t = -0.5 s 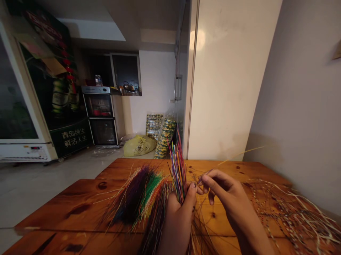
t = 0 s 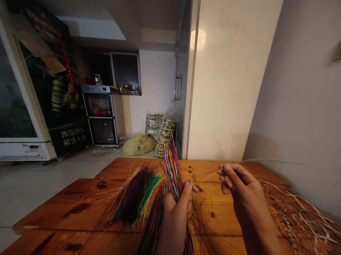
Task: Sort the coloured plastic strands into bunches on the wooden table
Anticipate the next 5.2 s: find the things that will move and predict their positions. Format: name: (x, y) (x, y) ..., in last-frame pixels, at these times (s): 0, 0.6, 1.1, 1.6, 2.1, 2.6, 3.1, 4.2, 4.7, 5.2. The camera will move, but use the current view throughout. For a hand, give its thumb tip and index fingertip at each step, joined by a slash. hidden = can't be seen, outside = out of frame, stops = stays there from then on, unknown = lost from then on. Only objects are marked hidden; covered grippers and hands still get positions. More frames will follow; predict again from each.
bundle of multicoloured plastic strands: (177, 195) (169, 198) (162, 199) (173, 200) (161, 202) (158, 201) (164, 202) (182, 204) (185, 204) (179, 195)
single yellow plastic strand: (223, 167) (253, 163) (256, 165) (220, 172) (211, 210) hidden hidden hidden hidden hidden
small bunch of dark purple strands: hidden hidden hidden hidden hidden hidden (202, 203) (202, 175) (207, 174) (276, 169)
left hand: (191, 182)/(192, 191) (183, 179)/(180, 189) (164, 174)/(165, 183) (184, 179)/(182, 186) (165, 172)/(159, 173) (161, 170)/(156, 171) (170, 172)/(165, 175) (197, 190)/(197, 196) (201, 192)/(196, 198) (193, 184)/(192, 191)
right hand: (224, 167)/(220, 171) (258, 165)/(256, 167) (262, 164)/(259, 168) (217, 172)/(214, 178) (206, 195)/(209, 205) (201, 198)/(200, 202) (203, 200)/(211, 212) (204, 171)/(203, 175) (200, 177)/(197, 187) (278, 166)/(270, 169)

